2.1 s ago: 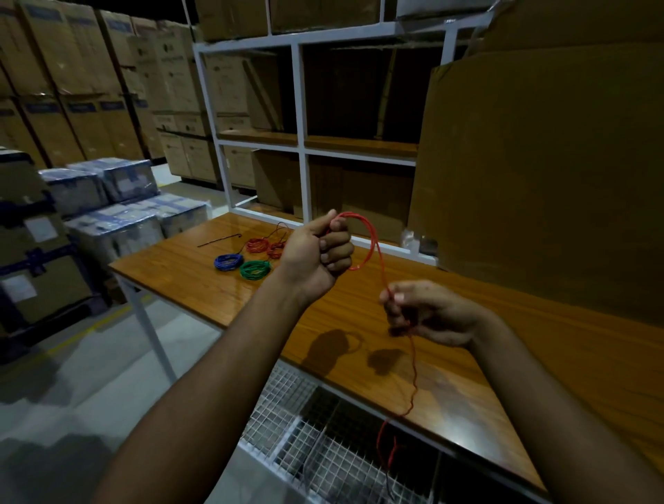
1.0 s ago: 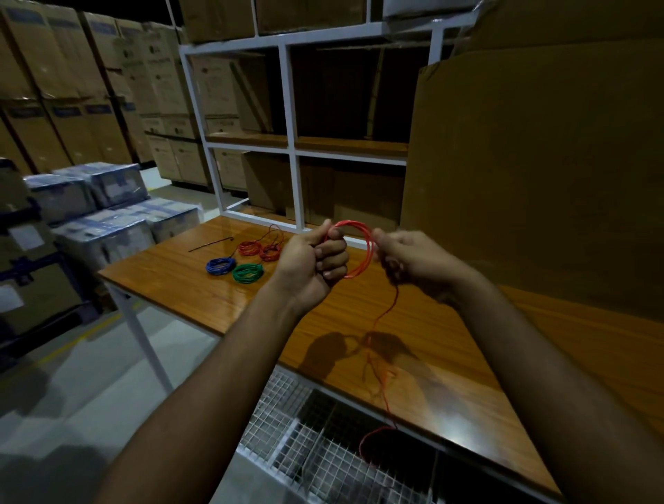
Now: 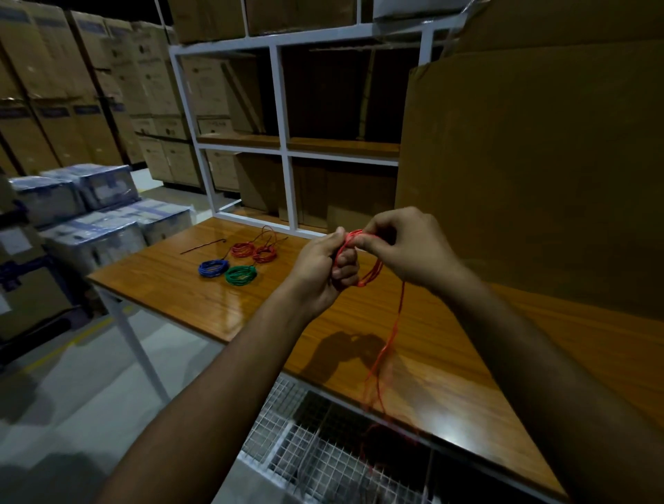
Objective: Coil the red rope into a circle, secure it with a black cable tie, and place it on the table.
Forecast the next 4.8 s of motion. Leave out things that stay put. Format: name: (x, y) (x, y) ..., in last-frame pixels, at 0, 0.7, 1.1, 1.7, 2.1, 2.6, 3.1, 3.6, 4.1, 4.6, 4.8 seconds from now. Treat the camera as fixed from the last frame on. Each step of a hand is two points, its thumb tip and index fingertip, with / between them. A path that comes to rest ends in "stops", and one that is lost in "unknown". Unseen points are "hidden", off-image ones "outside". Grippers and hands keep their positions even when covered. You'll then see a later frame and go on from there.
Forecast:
red rope: (363, 260) (331, 244) (319, 235) (330, 245) (322, 255) (319, 260) (311, 254) (312, 247) (327, 262) (313, 261) (317, 249)
left hand: (338, 230)/(355, 245) (300, 218)/(310, 231) (287, 213)/(299, 224) (299, 224)/(308, 237) (293, 234)/(298, 245) (292, 238)/(298, 249) (282, 232)/(286, 243) (283, 227)/(288, 237) (303, 235)/(304, 249) (288, 238)/(295, 250) (287, 227)/(292, 239)
right hand: (355, 238)/(360, 241) (383, 272)/(371, 281) (367, 309)/(360, 302) (384, 280)/(386, 272) (391, 266)/(400, 258) (381, 290)/(392, 280) (389, 272)/(403, 272) (348, 353)/(344, 346) (317, 303)/(321, 284) (365, 269)/(353, 278) (367, 302)/(353, 301)

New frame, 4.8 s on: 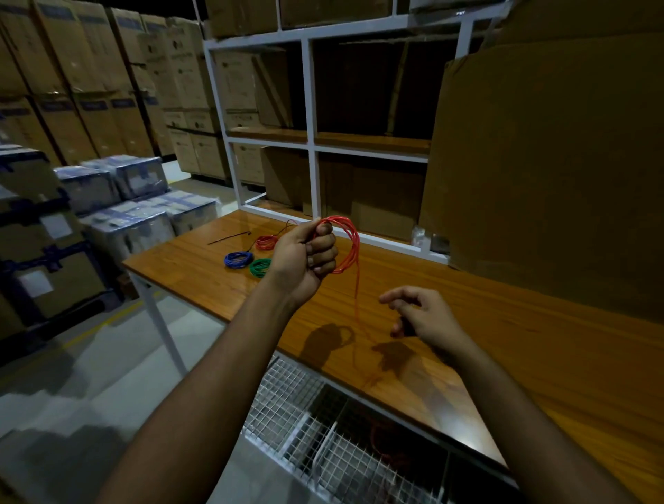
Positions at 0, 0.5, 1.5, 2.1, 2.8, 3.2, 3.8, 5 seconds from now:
red rope: (345, 245) (358, 250) (349, 261) (356, 248) (393, 275) (390, 283) (376, 275) (391, 292)
left hand: (317, 222)/(322, 234) (330, 226)/(338, 239) (328, 236)/(337, 252) (325, 227)/(333, 238) (367, 249)/(379, 262) (364, 252)/(373, 267) (347, 248)/(354, 264) (367, 262)/(384, 276)
right hand: (393, 301)/(379, 299) (388, 278)/(377, 288) (431, 299)/(416, 300) (367, 337)/(350, 320) (390, 234)/(391, 240) (399, 264)/(395, 274) (418, 283)/(421, 306) (392, 261)/(405, 261)

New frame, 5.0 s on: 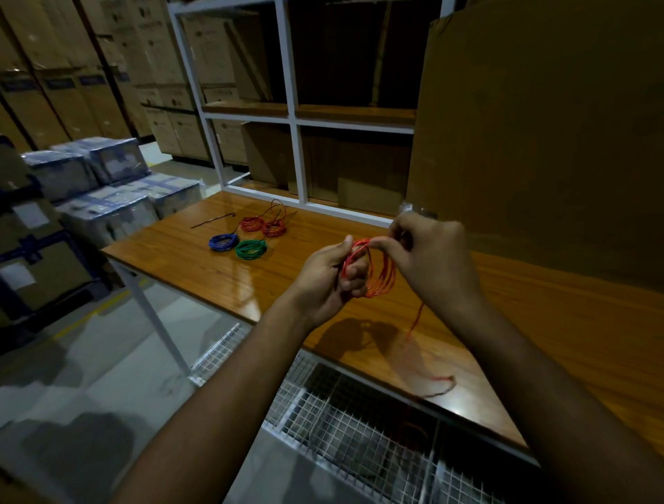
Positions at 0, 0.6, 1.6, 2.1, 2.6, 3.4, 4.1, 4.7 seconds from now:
red rope: (375, 268) (354, 259) (362, 263) (381, 285) (347, 253) (360, 275) (361, 277) (350, 261)
left hand: (350, 239)/(367, 252) (327, 231)/(334, 246) (336, 237)/(350, 252) (354, 254)/(363, 276) (313, 229)/(323, 244) (334, 245)/(344, 259) (331, 244)/(337, 260) (319, 236)/(331, 249)
right hand: (374, 237)/(388, 236) (393, 306)/(382, 304) (382, 264)/(369, 263) (385, 210)/(401, 222) (387, 305)/(377, 305) (369, 269)/(362, 273) (383, 277)/(381, 292) (344, 332)/(335, 338)

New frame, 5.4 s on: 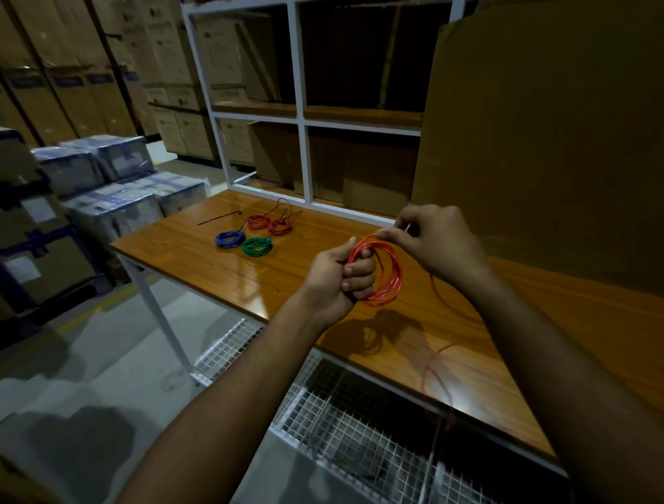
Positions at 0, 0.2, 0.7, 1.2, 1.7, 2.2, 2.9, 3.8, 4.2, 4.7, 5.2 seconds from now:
red rope: (381, 273) (370, 271) (349, 247) (366, 277) (377, 285) (346, 264) (363, 275) (364, 273) (360, 266) (362, 267) (368, 277)
left hand: (355, 241)/(367, 257) (345, 236)/(352, 253) (318, 222)/(331, 234) (345, 241)/(353, 265) (353, 252)/(366, 272) (318, 238)/(327, 252) (343, 246)/(353, 264) (335, 243)/(346, 260) (329, 238)/(342, 252) (326, 242)/(343, 259) (336, 249)/(352, 266)
right hand: (380, 230)/(394, 238) (388, 253)/(388, 277) (377, 326)/(366, 321) (355, 275)/(369, 280) (368, 237)/(375, 238) (380, 281)/(387, 282) (356, 273)/(374, 275) (393, 258)/(383, 263) (382, 288)/(375, 285) (377, 294)/(377, 287) (393, 246)/(383, 242)

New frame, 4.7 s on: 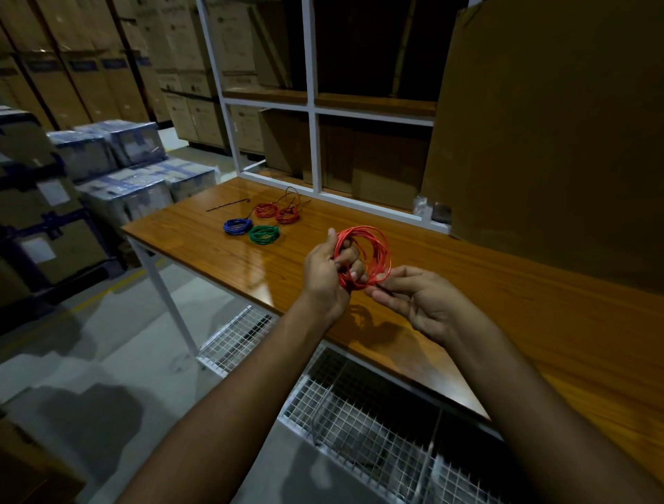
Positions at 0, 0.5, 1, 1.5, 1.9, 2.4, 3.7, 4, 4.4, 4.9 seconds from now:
red rope: (367, 257) (372, 267) (381, 289) (385, 301) (387, 295) (380, 301) (194, 269) (198, 262) (199, 228) (183, 233)
left hand: (331, 230)/(348, 248) (342, 237)/(356, 255) (349, 240)/(366, 262) (351, 230)/(376, 262) (356, 221)/(380, 249) (357, 258)/(385, 287) (185, 250)/(188, 258) (183, 245)/(189, 255) (190, 220)/(197, 221) (173, 218)/(177, 225)
right hand: (381, 284)/(381, 277) (399, 236)/(389, 232) (397, 241)/(392, 266) (380, 272)/(378, 280) (399, 256)/(393, 283) (390, 262)/(384, 286) (198, 240)/(199, 261) (203, 240)/(196, 253) (197, 203)/(200, 223) (187, 216)/(186, 229)

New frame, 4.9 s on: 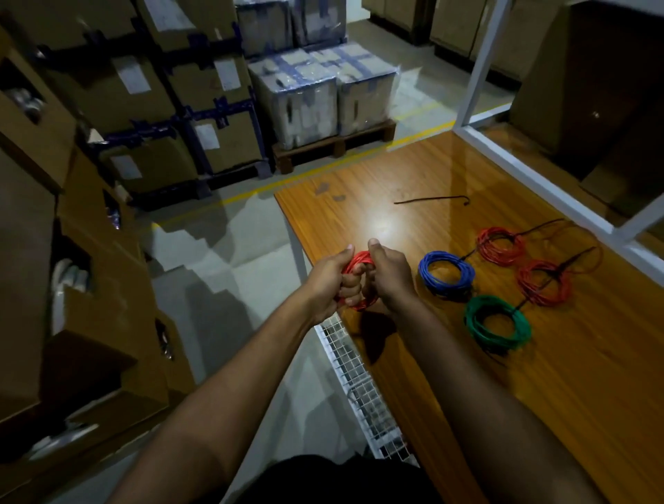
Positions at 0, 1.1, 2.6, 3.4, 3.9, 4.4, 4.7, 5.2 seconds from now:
red rope: (359, 281) (308, 253) (275, 272) (269, 281) (262, 288) (261, 282) (266, 287) (266, 296)
black cable tie: (433, 198) (360, 236) (271, 218) (285, 240) (268, 254) (267, 267) (266, 293) (267, 307)
left hand: (351, 246)/(356, 275) (288, 227)/(284, 240) (251, 241)/(240, 259) (244, 251)/(235, 270) (238, 258)/(228, 278) (235, 253)/(226, 270) (243, 260)/(236, 275) (248, 267)/(239, 282)
right hand: (372, 240)/(364, 268) (376, 229)/(379, 210) (278, 194)/(275, 202) (291, 212)/(284, 216) (266, 223)/(264, 224) (260, 235)/(260, 239) (239, 254)/(245, 253) (282, 308)/(250, 301)

